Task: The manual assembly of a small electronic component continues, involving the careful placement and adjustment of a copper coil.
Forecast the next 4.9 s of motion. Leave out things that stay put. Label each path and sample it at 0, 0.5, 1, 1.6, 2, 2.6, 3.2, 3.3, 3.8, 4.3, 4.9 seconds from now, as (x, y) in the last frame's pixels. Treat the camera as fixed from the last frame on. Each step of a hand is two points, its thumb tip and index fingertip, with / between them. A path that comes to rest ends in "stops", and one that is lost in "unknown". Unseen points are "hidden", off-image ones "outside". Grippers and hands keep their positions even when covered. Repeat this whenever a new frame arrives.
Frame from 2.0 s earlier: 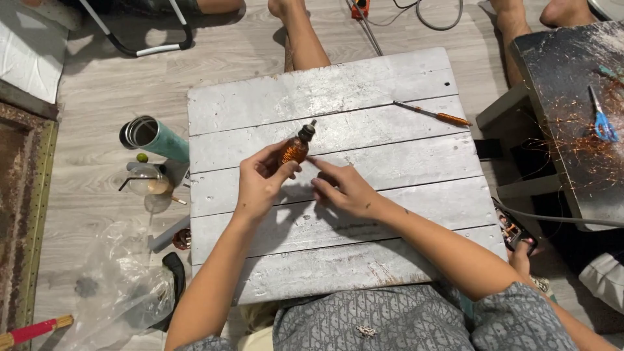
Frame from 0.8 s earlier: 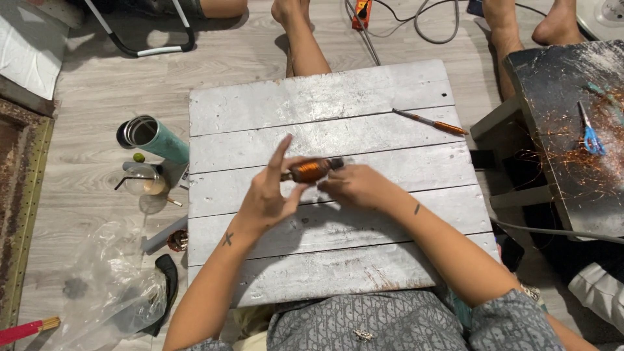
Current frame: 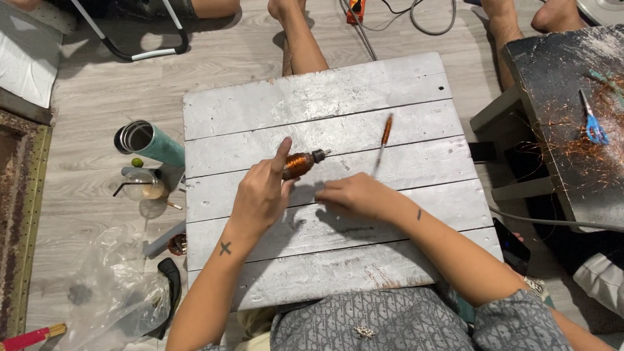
copper-wound motor armature: (296, 166) (331, 207) (287, 160) (339, 210) (266, 151) (149, 122) (102, 130) (106, 131) (57, 142) (33, 173) (340, 140)
thin metal rod wrapped with copper wire: (383, 144) (377, 153) (369, 175) (367, 174) (350, 160) (376, 135) (408, 119) (419, 115) (441, 106) (447, 95) (393, 115)
left hand: (289, 181)/(285, 143) (328, 220)/(308, 163) (287, 174)/(284, 143) (332, 217)/(342, 195) (275, 165)/(260, 137) (155, 126)/(145, 119) (113, 132)/(102, 126) (115, 132)/(102, 127) (69, 142)/(47, 139) (28, 153)/(28, 140) (343, 156)/(338, 121)
right hand: (327, 200)/(316, 198) (330, 182)/(332, 187) (317, 218)/(313, 195) (339, 188)/(345, 182) (342, 161)/(336, 153) (371, 137)/(372, 135) (406, 120)/(405, 119) (415, 115)/(416, 115) (441, 107)/(438, 104) (448, 110)/(442, 90) (347, 135)/(334, 150)

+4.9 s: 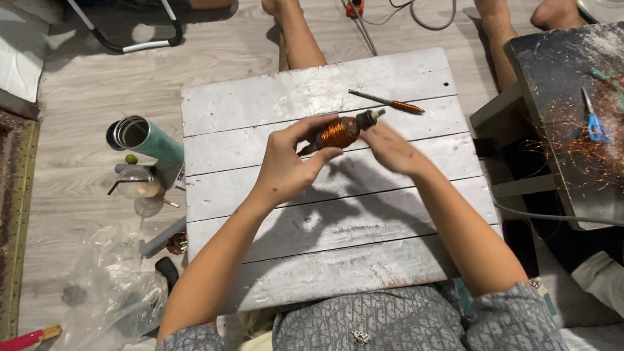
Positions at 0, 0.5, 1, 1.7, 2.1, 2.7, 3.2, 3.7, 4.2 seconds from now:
copper-wound motor armature: (337, 134) (341, 176) (360, 196) (329, 177) (338, 182) (306, 159) (329, 182) (335, 184) (334, 185)
left hand: (340, 150)/(336, 114) (341, 187)/(344, 162) (350, 212)/(356, 157) (325, 189)/(331, 154) (330, 191)/(332, 169) (306, 177)/(297, 135) (322, 194)/(331, 153) (323, 195)/(336, 157) (322, 195)/(330, 165)
right hand: (344, 128)/(331, 143) (384, 194)/(372, 197) (380, 173)/(359, 173) (356, 197)/(341, 198) (345, 187)/(335, 187) (334, 192)/(323, 193) (346, 171)/(334, 175) (348, 160)/(342, 158) (348, 159)/(342, 158)

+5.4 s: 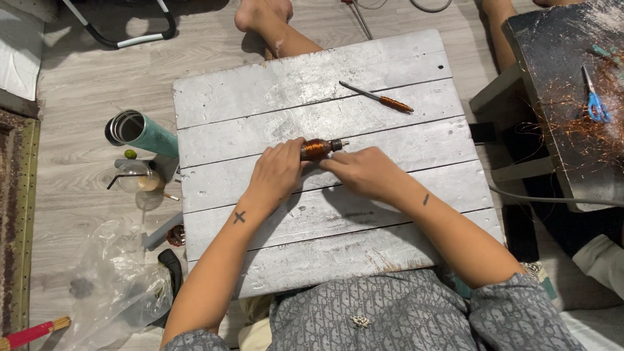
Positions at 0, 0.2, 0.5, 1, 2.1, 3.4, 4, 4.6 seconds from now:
copper-wound motor armature: (313, 150) (316, 153) (316, 156) (314, 154) (339, 176) (314, 154) (310, 150) (279, 127)
left hand: (311, 160)/(302, 140) (313, 164)/(306, 145) (314, 167)/(309, 148) (315, 168)/(309, 143) (323, 171)/(343, 152) (306, 167)/(319, 138) (302, 162)/(315, 133) (276, 140)/(280, 111)
right hand: (333, 165)/(323, 166) (342, 160)/(331, 164) (339, 163)/(329, 168) (343, 162)/(334, 155) (348, 139)/(346, 142) (355, 138)/(355, 126) (356, 129)/(358, 126) (357, 125)/(355, 130)

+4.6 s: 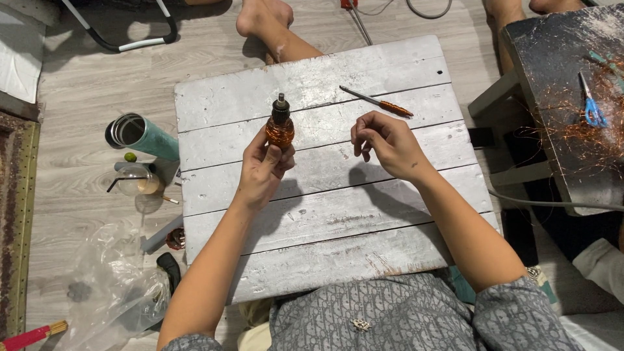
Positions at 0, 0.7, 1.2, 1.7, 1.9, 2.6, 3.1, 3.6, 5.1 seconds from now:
copper-wound motor armature: (280, 132) (312, 146) (317, 150) (314, 143) (312, 141) (314, 145) (320, 155) (325, 160) (325, 162)
left hand: (277, 145)/(281, 116) (308, 155)/(315, 127) (314, 157)/(323, 130) (306, 151)/(318, 131) (305, 147)/(314, 126) (313, 158)/(310, 132) (316, 167)/(313, 141) (313, 167)/(313, 151) (319, 170)/(320, 152)
right hand: (357, 130)/(355, 135) (349, 154)/(336, 136) (333, 157)/(333, 156) (328, 159)/(328, 162) (327, 162)/(325, 161) (332, 162)/(319, 156) (332, 157)/(325, 156) (330, 143)/(325, 145) (336, 167)/(336, 155)

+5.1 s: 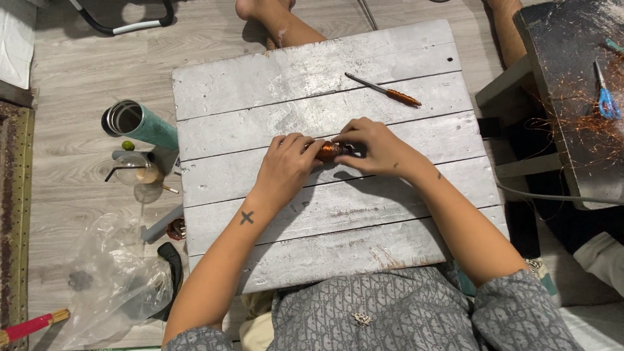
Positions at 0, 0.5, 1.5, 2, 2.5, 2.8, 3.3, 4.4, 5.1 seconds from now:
copper-wound motor armature: (326, 152) (325, 154) (326, 156) (325, 155) (326, 157) (329, 162) (329, 165) (338, 184) (338, 188)
thin metal rod wrapped with copper wire: (383, 90) (383, 90) (383, 90) (383, 90) (386, 92) (390, 85) (398, 104) (375, 149) (348, 155)
left hand: (320, 160)/(321, 142) (315, 166)/(317, 143) (320, 167)/(317, 146) (320, 168)/(318, 147) (323, 170)/(319, 149) (333, 176)/(316, 160) (338, 177)/(319, 169) (353, 188)/(316, 183) (326, 161)/(333, 153)
right hand: (338, 158)/(338, 145) (329, 168)/(330, 146) (330, 167)/(328, 146) (382, 103)/(382, 85) (404, 104)/(407, 95) (400, 94)/(408, 86) (398, 92)/(397, 87) (366, 135)/(355, 147) (349, 153)/(340, 158)

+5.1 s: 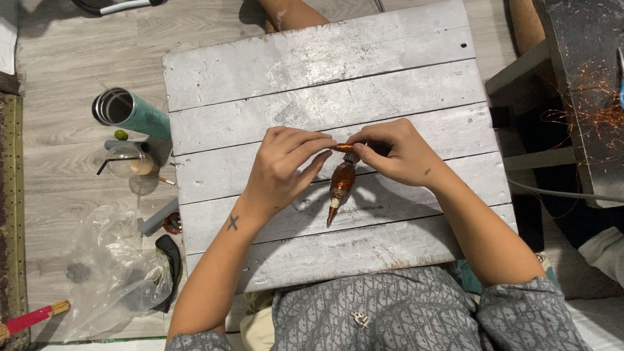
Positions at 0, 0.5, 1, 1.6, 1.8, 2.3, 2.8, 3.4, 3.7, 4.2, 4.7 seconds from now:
thin metal rod wrapped with copper wire: (355, 148) (352, 148) (351, 151) (351, 157) (351, 157) (349, 158) (348, 160) (352, 161) (362, 159) (391, 151) (410, 140)
left hand: (330, 153)/(337, 144) (322, 148)/(329, 144) (323, 152)/(331, 148) (325, 157)/(331, 153) (326, 156)/(332, 149) (328, 156)/(331, 145) (327, 160)/(330, 154) (328, 164)/(323, 166) (319, 161)/(312, 164) (309, 153)/(304, 158) (278, 141)/(274, 146)
right hand: (354, 144)/(345, 148) (355, 144)/(343, 145) (348, 151)/(338, 145) (346, 155)/(330, 144) (348, 154)/(331, 144) (353, 156)/(334, 148) (352, 159)/(332, 151) (353, 156)/(335, 151) (361, 151)/(340, 148) (371, 142)/(365, 138) (393, 124)/(390, 124)

